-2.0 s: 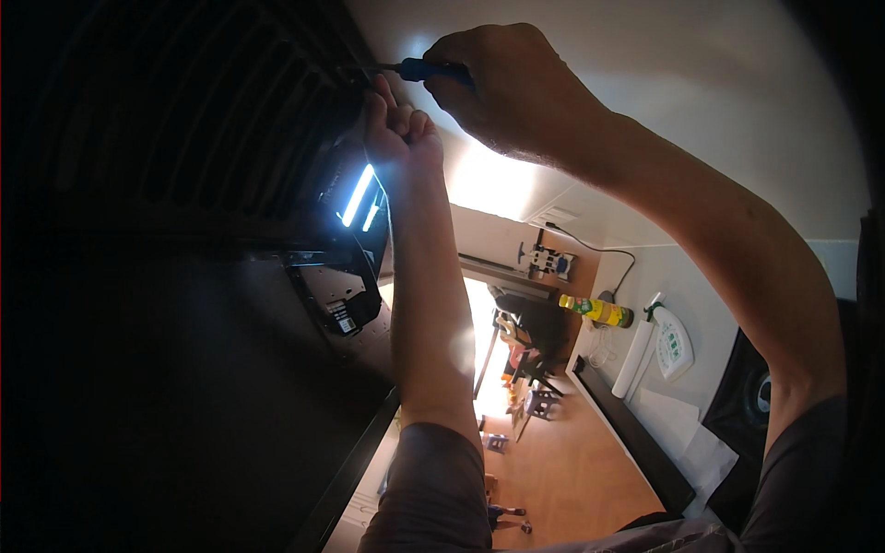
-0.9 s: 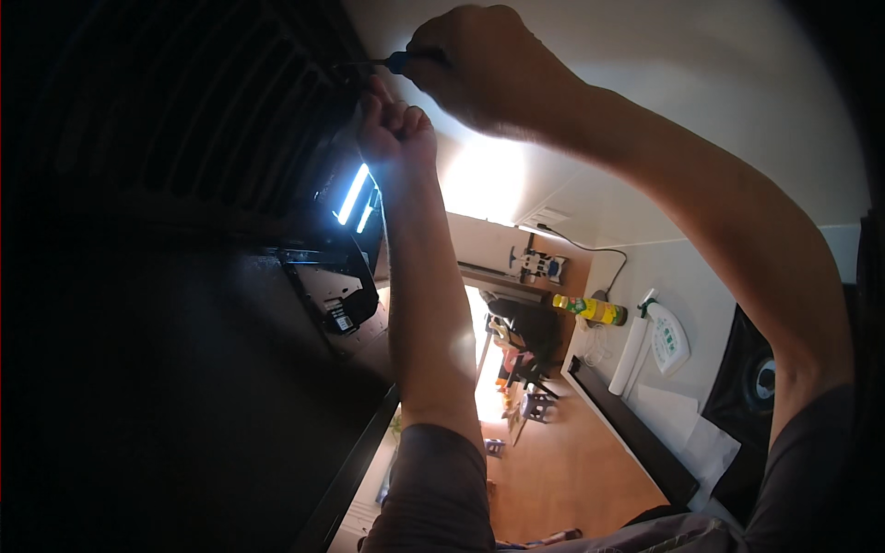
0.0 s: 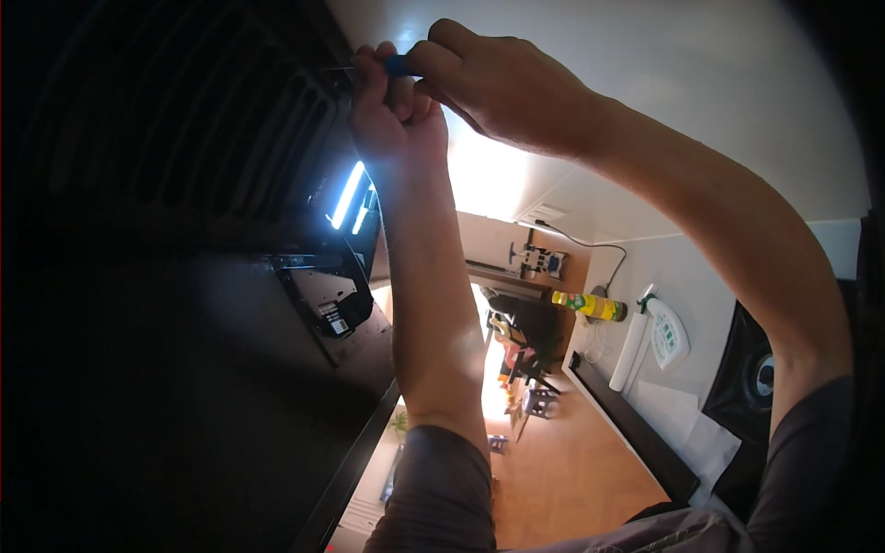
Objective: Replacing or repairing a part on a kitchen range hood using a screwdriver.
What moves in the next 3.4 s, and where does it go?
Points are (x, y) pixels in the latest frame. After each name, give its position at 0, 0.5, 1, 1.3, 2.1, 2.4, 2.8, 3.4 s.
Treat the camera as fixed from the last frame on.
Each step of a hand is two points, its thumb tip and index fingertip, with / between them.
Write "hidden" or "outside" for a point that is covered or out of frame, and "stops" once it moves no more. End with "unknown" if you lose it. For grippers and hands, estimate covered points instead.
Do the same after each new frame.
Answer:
left hand: (360, 55)/(371, 46) (353, 62)/(380, 52) (354, 52)/(373, 42) (354, 56)/(373, 46) (353, 59)/(371, 45) (353, 53)/(365, 46) (356, 73)/(374, 63) (370, 75)/(388, 69)
right hand: (444, 90)/(437, 80) (424, 98)/(402, 75) (432, 50)/(427, 36) (413, 39)/(416, 55) (418, 44)/(417, 53) (413, 45)/(416, 19) (418, 49)/(402, 76) (420, 53)/(409, 68)

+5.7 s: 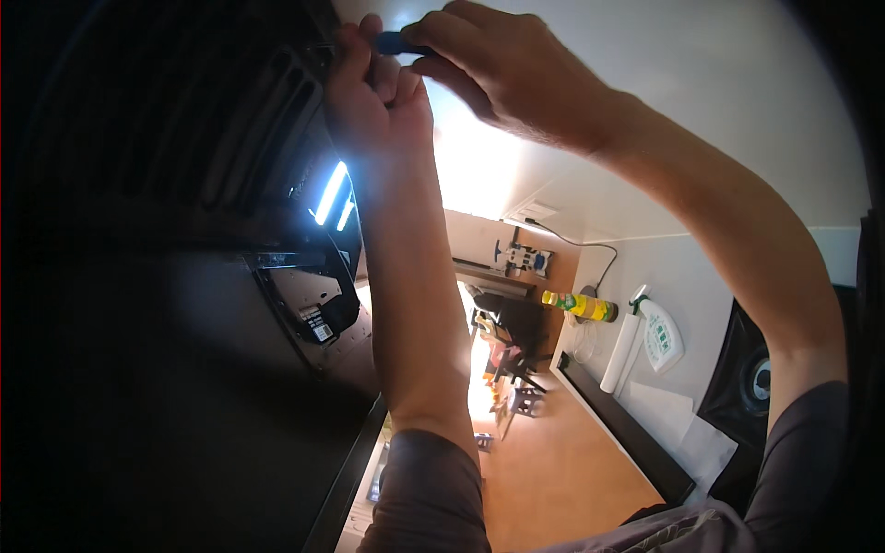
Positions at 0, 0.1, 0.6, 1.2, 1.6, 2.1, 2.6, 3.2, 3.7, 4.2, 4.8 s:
blue-handled screwdriver: (389, 43) (375, 51) (378, 49) (389, 59) (588, 222) (712, 349) (738, 458) (770, 478) (742, 470) (687, 461) (667, 482)
left hand: (337, 34)/(349, 27) (333, 39)/(346, 31) (324, 41)/(339, 37) (325, 49)/(348, 42) (573, 172)/(576, 155) (714, 352)/(730, 323) (721, 449)/(744, 432) (742, 472)/(757, 464) (671, 432)/(684, 428) (608, 445)/(619, 445) (605, 454)/(615, 457)
right hand: (440, 39)/(432, 26) (439, 51)/(432, 41) (421, 28)/(408, 45) (399, 58)/(426, 88) (611, 235)/(625, 225) (704, 366)/(718, 365) (718, 462)/(718, 459) (752, 491)/(751, 482) (738, 483)/(741, 467) (687, 473)/(689, 463) (665, 492)/(670, 482)

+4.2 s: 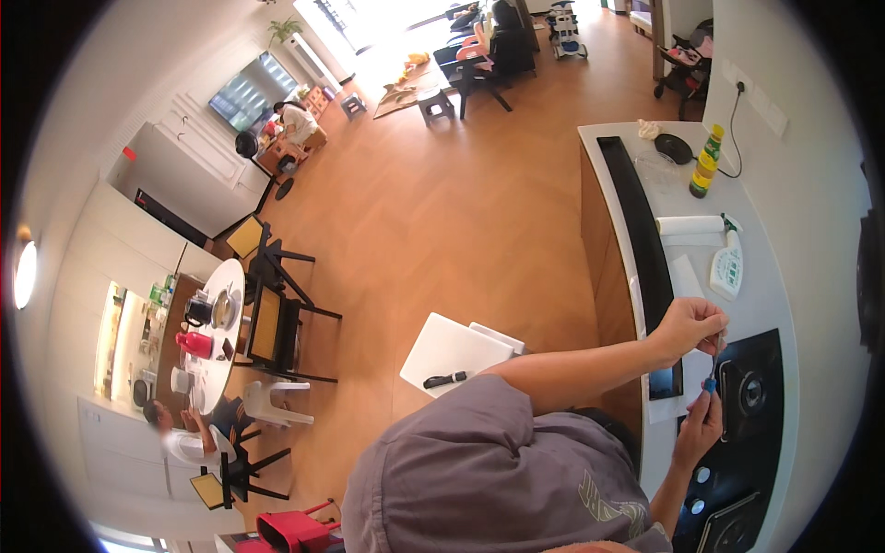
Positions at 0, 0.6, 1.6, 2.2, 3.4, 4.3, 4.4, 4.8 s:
blue-handled screwdriver: (709, 383) (703, 388) (702, 414) (762, 451) hidden hidden hidden hidden
left hand: (725, 318)/(724, 325) (721, 323)/(720, 334) (742, 350)/(744, 359) (810, 418)/(810, 419) unknown
right hand: (706, 393)/(702, 384) (700, 397)/(698, 389) (692, 428)/(698, 421) (747, 466)/(756, 450) unknown

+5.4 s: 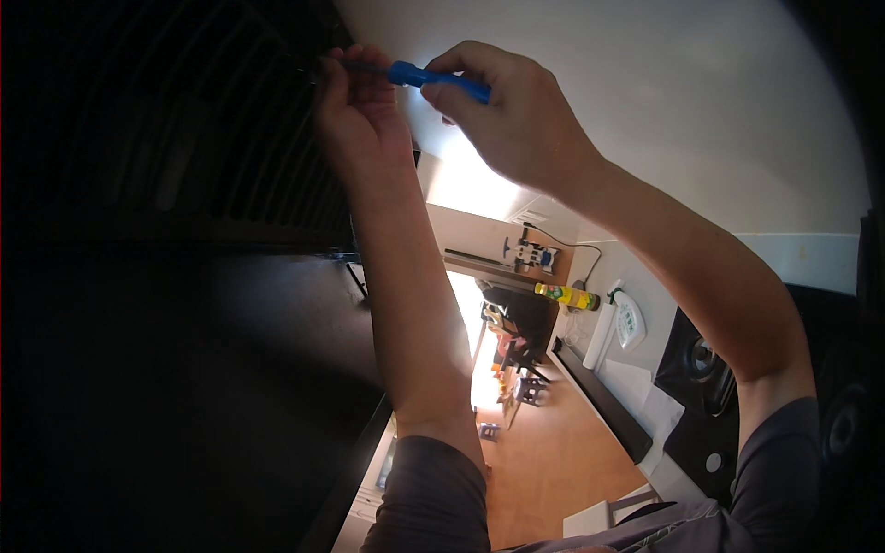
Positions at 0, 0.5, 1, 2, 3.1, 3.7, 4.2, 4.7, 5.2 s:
blue-handled screwdriver: (404, 73) (408, 64) (401, 73) (403, 63) (410, 68) (387, 66) (384, 73) (392, 47) (390, 55)
left hand: (321, 63)/(336, 53) (369, 58)/(393, 40) (363, 55)/(386, 36) (388, 58)/(400, 39) (390, 61)/(400, 44) (526, 371)/(532, 362) (320, 499)/(261, 449) (321, 473)/(277, 446) (516, 417)/(501, 419)
right hand: (433, 89)/(438, 80) (440, 48)/(430, 75) (443, 75)/(444, 59) (442, 49)/(428, 73) (441, 66)/(446, 60) (410, 80)/(428, 65) (408, 89)/(416, 83) (413, 64)/(417, 50) (411, 72)/(415, 57)

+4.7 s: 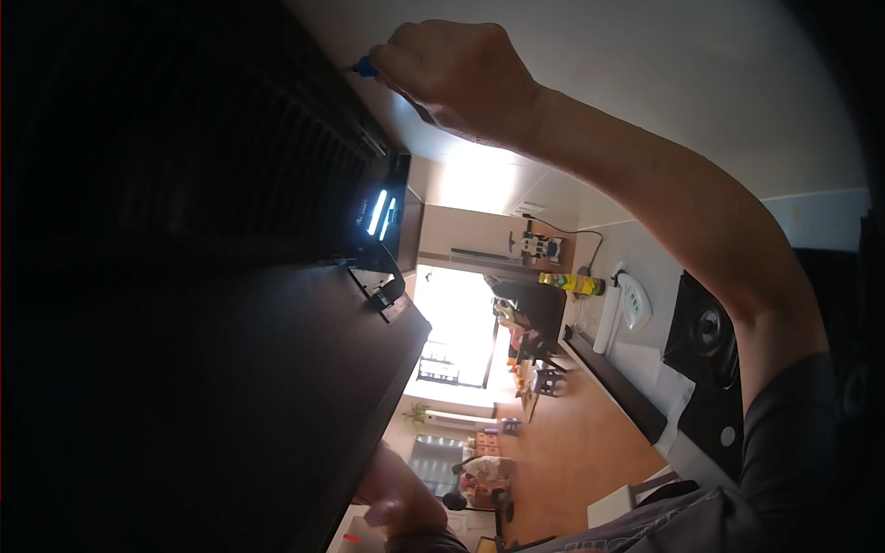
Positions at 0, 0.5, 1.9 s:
left hand: (337, 469)/(295, 447) (522, 405)/(506, 407) (353, 68)/(374, 46)
right hand: (385, 80)/(387, 66) (383, 88)/(385, 74) (403, 67)/(408, 59)

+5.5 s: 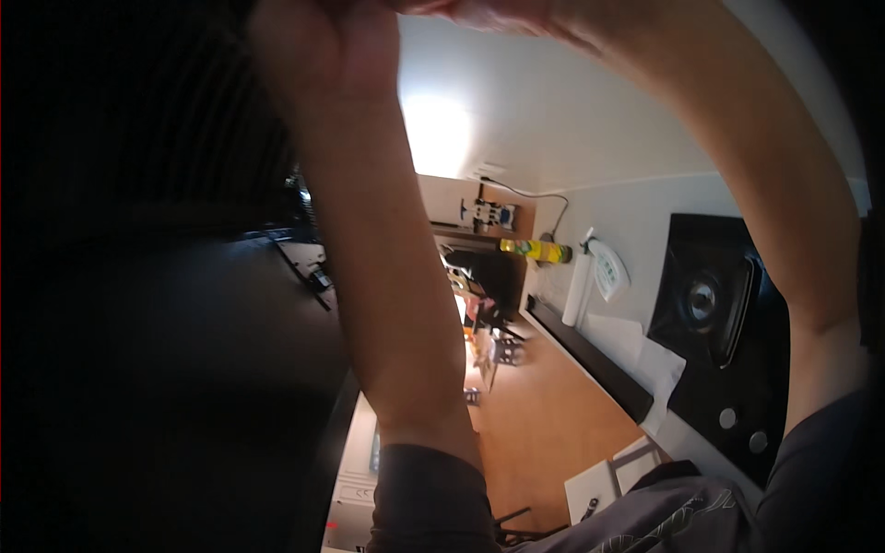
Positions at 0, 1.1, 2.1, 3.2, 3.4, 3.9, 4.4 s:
left hand: outside outside outside outside outside outside/(230, 7) (543, 231)/(532, 197)

